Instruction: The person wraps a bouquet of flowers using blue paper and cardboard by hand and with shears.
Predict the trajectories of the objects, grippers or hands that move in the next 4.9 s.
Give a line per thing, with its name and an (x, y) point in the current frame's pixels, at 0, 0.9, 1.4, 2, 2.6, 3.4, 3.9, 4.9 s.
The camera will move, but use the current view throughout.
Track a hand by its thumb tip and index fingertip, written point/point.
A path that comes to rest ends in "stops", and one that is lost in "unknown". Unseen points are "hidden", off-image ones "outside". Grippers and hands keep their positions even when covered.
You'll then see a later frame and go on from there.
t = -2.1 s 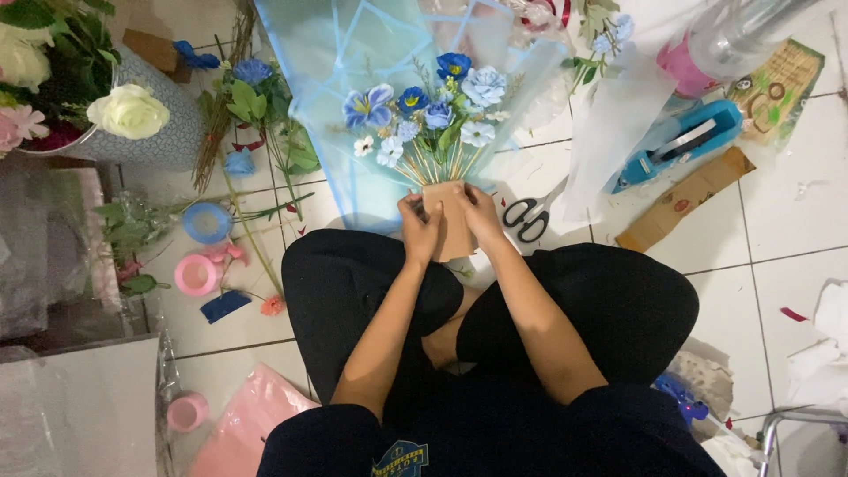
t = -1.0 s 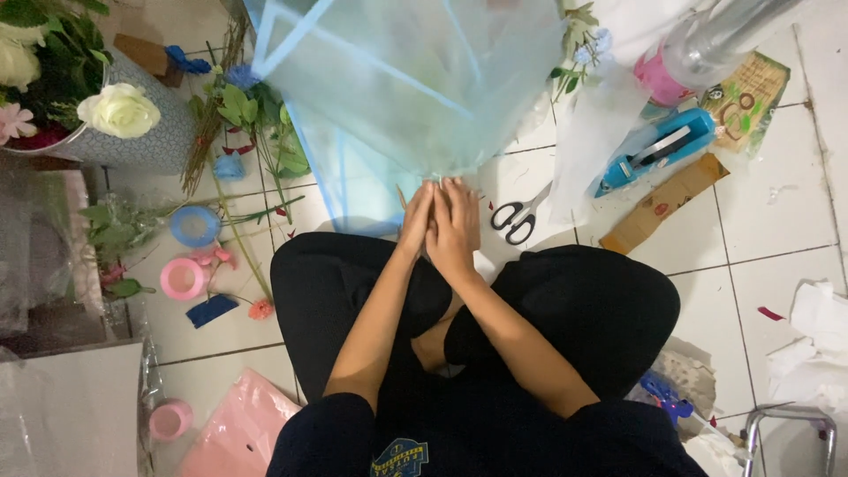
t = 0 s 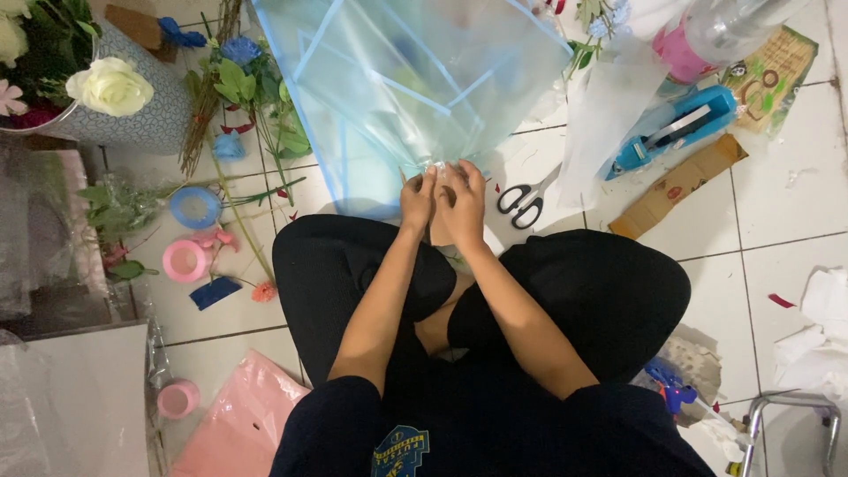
blue flower bouquet with blue wrap and cardboard base: (427, 95) (422, 97) (425, 99) (416, 93) (428, 96) (442, 105) (442, 110) (434, 113)
left hand: (437, 163)/(427, 173) (434, 176)/(421, 180) (429, 177)/(415, 177) (433, 184)/(423, 172) (443, 182)/(442, 182) (440, 185)/(437, 180) (441, 190)/(437, 184) (438, 196)/(437, 192)
right hand: (444, 192)/(446, 166) (440, 191)/(445, 165) (570, 165)/(573, 148) (398, 163)/(382, 136) (374, 139)/(369, 109) (648, 139)/(649, 159) (613, 147)/(626, 167) (462, 135)/(454, 94)

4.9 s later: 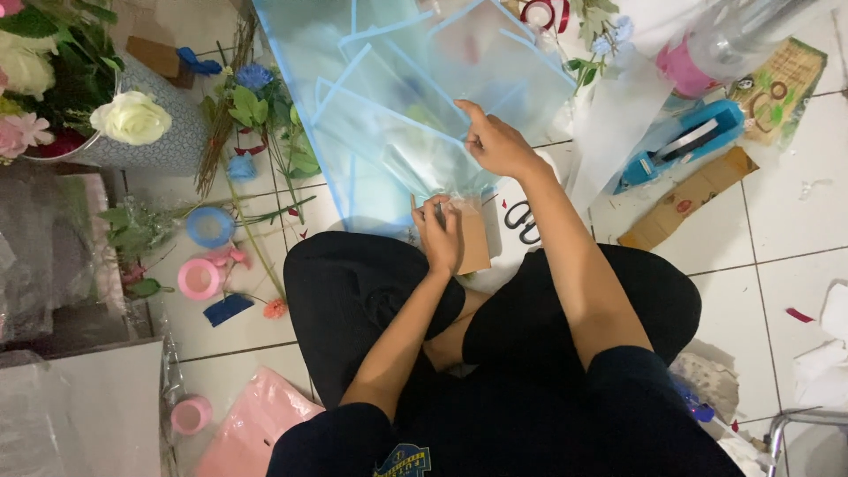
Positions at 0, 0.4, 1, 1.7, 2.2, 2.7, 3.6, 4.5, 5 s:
blue flower bouquet with blue wrap and cardboard base: (440, 126) (440, 129) (438, 130) (438, 126) (439, 127) (440, 127) (436, 125) (462, 126) (452, 125)
right hand: (469, 147)/(460, 107) (474, 167)/(470, 123) (479, 162)/(482, 125) (474, 168)/(475, 152) (473, 168)/(486, 162) (469, 159)/(472, 144) (423, 156)/(428, 123) (641, 162)/(645, 176) (631, 172)/(660, 184)

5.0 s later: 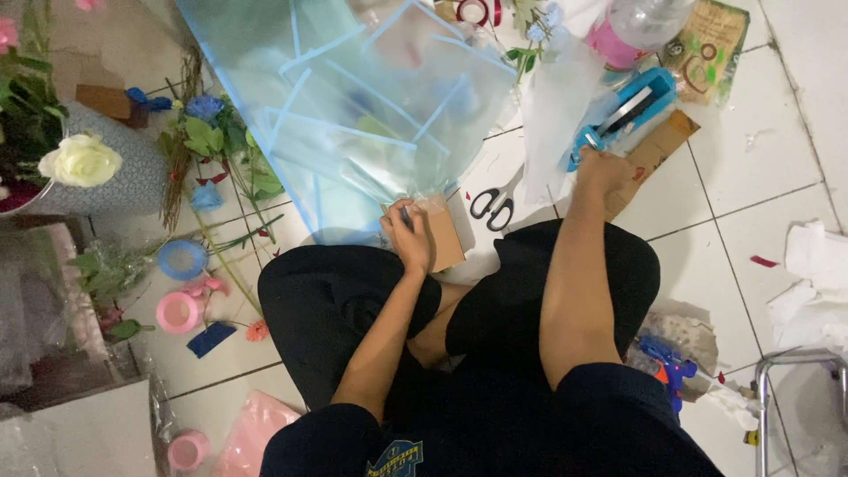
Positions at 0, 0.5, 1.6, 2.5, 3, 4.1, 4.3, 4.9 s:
blue flower bouquet with blue wrap and cardboard base: (398, 126) (389, 129) (382, 133) (384, 133) (386, 132) (365, 111) (394, 109) (411, 111)
left hand: (413, 208)/(409, 206) (415, 208)/(411, 206) (412, 208)/(408, 207) (413, 209)/(410, 210) (413, 210)/(410, 209) (401, 221)/(395, 209) (396, 208)/(364, 192) (429, 212)/(373, 188)
right hand: (582, 148)/(611, 155) (439, 136)/(435, 135) (393, 135)/(395, 134) (399, 132)/(401, 119) (395, 137)/(406, 130) (399, 221)/(418, 177) (416, 214)/(437, 161) (422, 189)/(441, 188)

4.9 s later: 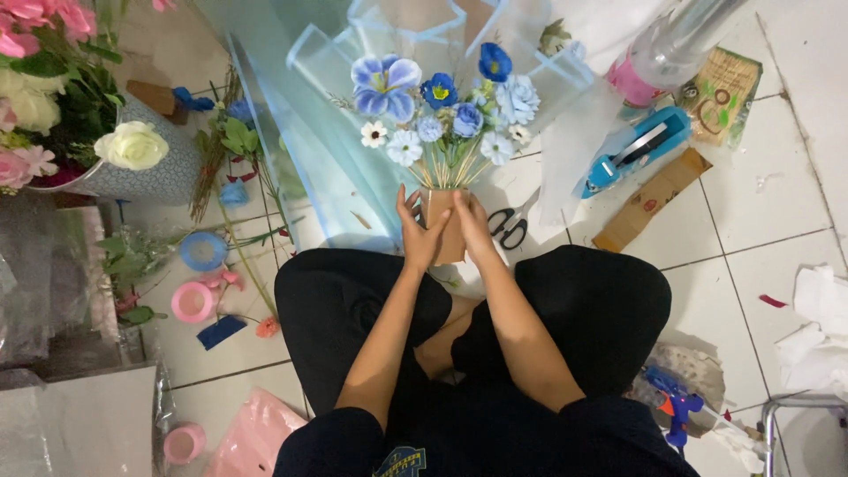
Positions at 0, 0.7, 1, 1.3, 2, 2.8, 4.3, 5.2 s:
blue flower bouquet with blue wrap and cardboard base: (441, 117) (463, 108) (432, 109) (401, 138) (408, 145) (412, 143) (419, 142) (411, 150)
left hand: (448, 212)/(398, 186) (401, 206)/(391, 195) (421, 204)/(420, 194) (399, 197)/(389, 198) (415, 201)/(403, 208) (414, 202)/(402, 208) (417, 203)/(404, 207) (401, 206)/(390, 199)
right hand: (447, 184)/(462, 190) (470, 185)/(482, 180) (443, 187)/(459, 176) (419, 196)/(434, 188) (458, 188)/(457, 191) (612, 165)/(598, 166) (595, 166)/(595, 181) (446, 208)/(439, 206)

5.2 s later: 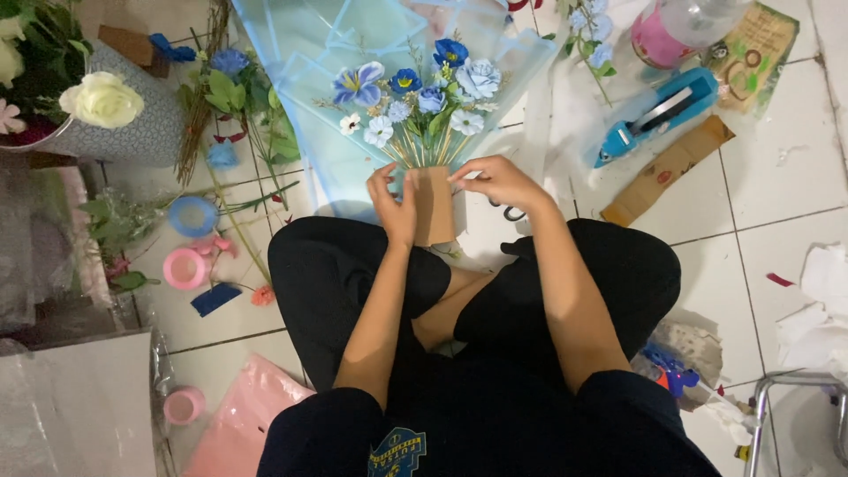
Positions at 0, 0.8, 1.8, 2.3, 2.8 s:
blue flower bouquet with blue wrap and cardboard base: (417, 113) (410, 113) (419, 117) (414, 112) (397, 102)
left hand: (405, 175)/(394, 167) (392, 170)/(392, 179) (409, 175)/(391, 183) (424, 175)/(392, 179) (411, 180)/(384, 176)
right hand: (455, 179)/(447, 177) (446, 169)/(450, 163) (456, 166)/(458, 166) (458, 168)/(459, 165) (456, 153)/(455, 151)

